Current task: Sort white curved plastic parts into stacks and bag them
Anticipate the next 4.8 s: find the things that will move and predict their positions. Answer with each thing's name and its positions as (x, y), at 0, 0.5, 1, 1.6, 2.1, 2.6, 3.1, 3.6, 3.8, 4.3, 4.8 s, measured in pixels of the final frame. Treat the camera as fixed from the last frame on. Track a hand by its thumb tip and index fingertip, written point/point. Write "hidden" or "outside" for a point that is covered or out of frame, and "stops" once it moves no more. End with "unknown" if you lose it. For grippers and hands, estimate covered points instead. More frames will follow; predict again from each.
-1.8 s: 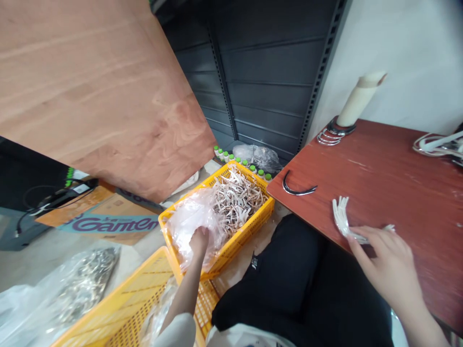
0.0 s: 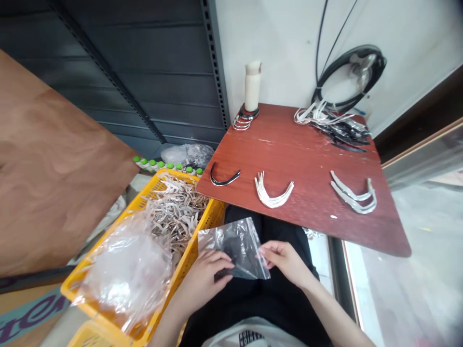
stack of white curved plastic parts: (272, 202) (272, 202) (272, 202) (268, 203) (267, 204) (267, 206) (267, 206) (269, 208) (268, 210) (262, 271) (246, 249)
clear plastic zip bag: (234, 248) (227, 243) (230, 239) (226, 230) (226, 229) (227, 229) (227, 229) (228, 224) (229, 227) (225, 230) (217, 239)
left hand: (230, 274)/(236, 268) (247, 255)/(246, 258) (234, 245)/(236, 249) (240, 241)/(241, 245) (241, 241)/(241, 243) (242, 241)/(242, 243) (236, 241)/(230, 233) (226, 244)/(235, 236) (230, 245)/(237, 240) (235, 253)/(236, 230) (236, 261)/(245, 238)
right hand: (260, 250)/(258, 256) (246, 263)/(252, 272) (248, 248)/(256, 258) (272, 205)/(274, 200) (269, 203)/(270, 200) (270, 204)/(271, 201) (269, 205)/(271, 198) (269, 212)/(269, 205) (270, 216)/(269, 211) (269, 273)/(269, 280) (247, 255)/(242, 252)

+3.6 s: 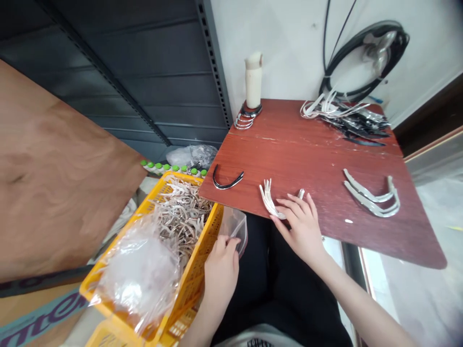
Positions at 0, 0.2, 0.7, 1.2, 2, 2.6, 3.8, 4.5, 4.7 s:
stack of white curved plastic parts: (276, 211) (274, 214) (269, 280) (252, 255) (245, 249) (237, 250) (129, 335) hidden hidden
clear plastic zip bag: (233, 228) (234, 232) (229, 236) (222, 245) (229, 248) (233, 251) (106, 324) outside outside
left hand: (231, 250)/(240, 242) (235, 252)/(242, 245) (240, 260)/(240, 236) (242, 267)/(251, 244) (248, 281)/(256, 249) (262, 288)/(274, 263) outside/(47, 343) outside outside
right hand: (275, 216)/(275, 210) (276, 221)/(275, 216) (276, 285)/(277, 292) (253, 262)/(247, 258) (254, 269)/(255, 271) (258, 270)/(255, 275) (236, 280)/(237, 278) (235, 277)/(239, 270) (232, 279)/(237, 272)

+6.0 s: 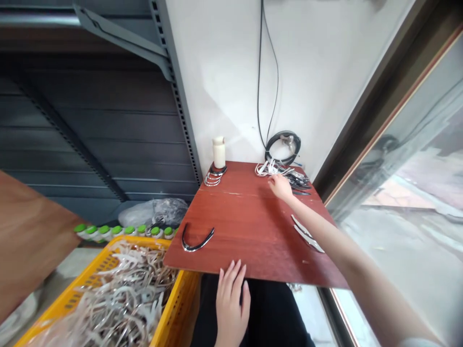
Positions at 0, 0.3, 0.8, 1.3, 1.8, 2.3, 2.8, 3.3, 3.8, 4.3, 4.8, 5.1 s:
white curved plastic part: hidden (269, 166) (259, 199) (243, 258) (245, 264) stops
white curved plastic part: hidden hidden hidden hidden (263, 167) (267, 177) (289, 268) (285, 265) stops
white curved plastic part: hidden hidden hidden hidden hidden hidden hidden hidden hidden (257, 167) (291, 249) (285, 247)
left hand: (241, 285)/(246, 267) (239, 284)/(247, 270) (237, 284)/(238, 267) (241, 263)/(247, 258) (240, 268)/(245, 264) (239, 268)/(244, 266) (242, 267)/(244, 266) (241, 267)/(245, 262) (238, 266)/(243, 264) (239, 267)/(245, 264) stops
right hand: (270, 182)/(269, 180) (271, 173)/(270, 174) (264, 187)/(261, 188) (263, 224)/(264, 220) (265, 173)/(263, 174) (274, 170)/(273, 172) (277, 255)/(277, 255) (269, 200)/(271, 202) (259, 170)/(258, 172) (264, 173)/(263, 174) (303, 240)/(296, 239) (290, 249)/(292, 251)

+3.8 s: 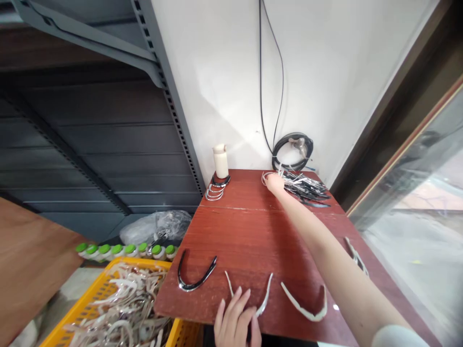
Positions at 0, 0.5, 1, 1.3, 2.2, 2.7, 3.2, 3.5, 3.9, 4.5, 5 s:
white curved plastic part: hidden (265, 178) (316, 289) (308, 285) hidden hidden hidden hidden hidden hidden hidden
white curved plastic part: hidden hidden hidden hidden (284, 174) (285, 164) (263, 274) (256, 294) (238, 298) hidden hidden
left hand: (248, 314)/(255, 309) (249, 316)/(256, 311) (253, 314)/(257, 309) (253, 314)/(257, 308) (249, 315)/(255, 308) (249, 316)/(256, 310) (251, 317)/(249, 306) (250, 315)/(238, 301) (249, 312)/(241, 295) (247, 313)/(251, 301) (247, 313)/(251, 302)
right hand: (266, 179)/(266, 181) (274, 186)/(273, 185) (333, 277)/(321, 274) (316, 290)/(319, 292) (289, 183)/(289, 183) (290, 164)/(287, 165) (247, 270)/(253, 264) (238, 295)/(239, 283) (246, 309)/(249, 310) (286, 179)/(285, 180) (284, 179)/(285, 180)

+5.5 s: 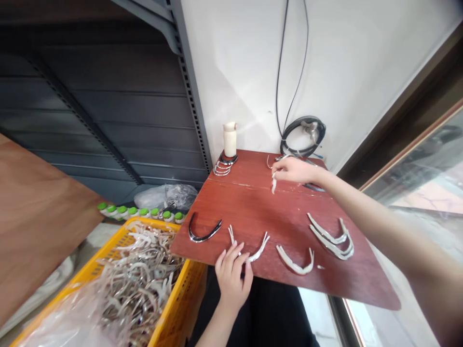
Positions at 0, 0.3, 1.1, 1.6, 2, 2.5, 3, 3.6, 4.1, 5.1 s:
white curved plastic part: (274, 181) (255, 236) (239, 249) (250, 252) (250, 252) hidden hidden hidden hidden hidden
white curved plastic part: hidden hidden hidden (286, 161) (284, 153) (253, 237) (244, 240) hidden hidden hidden
white curved plastic part: (269, 166) (269, 166) (269, 166) (269, 166) (269, 166) (269, 166) (269, 166) (269, 166) (261, 159) (242, 230)
right hand: (276, 176)/(274, 180) (243, 238)/(251, 232) (247, 249)/(247, 250) (287, 166)/(289, 165) (288, 155)/(285, 156) (243, 223)/(244, 228) (243, 237)/(245, 232) (267, 177)/(267, 176) (265, 167)/(264, 168) (249, 229)/(249, 230)

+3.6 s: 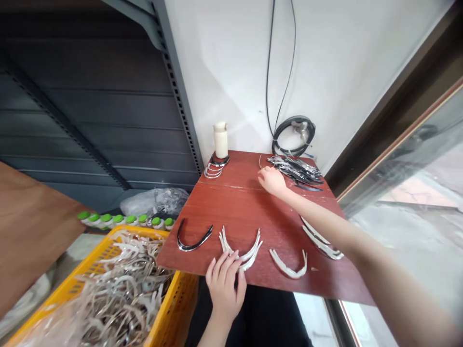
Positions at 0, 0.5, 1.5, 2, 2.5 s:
white curved plastic part: (260, 164) (253, 159) (235, 241) (235, 253) (228, 266)
left hand: (239, 270)/(243, 261) (237, 270)/(243, 260) (239, 272)/(244, 262) (240, 273)/(244, 262) (238, 281)/(241, 268)
right hand: (260, 178)/(259, 177) (257, 169)/(256, 170) (242, 234)/(242, 234) (240, 246)/(240, 250) (240, 253)/(237, 254)

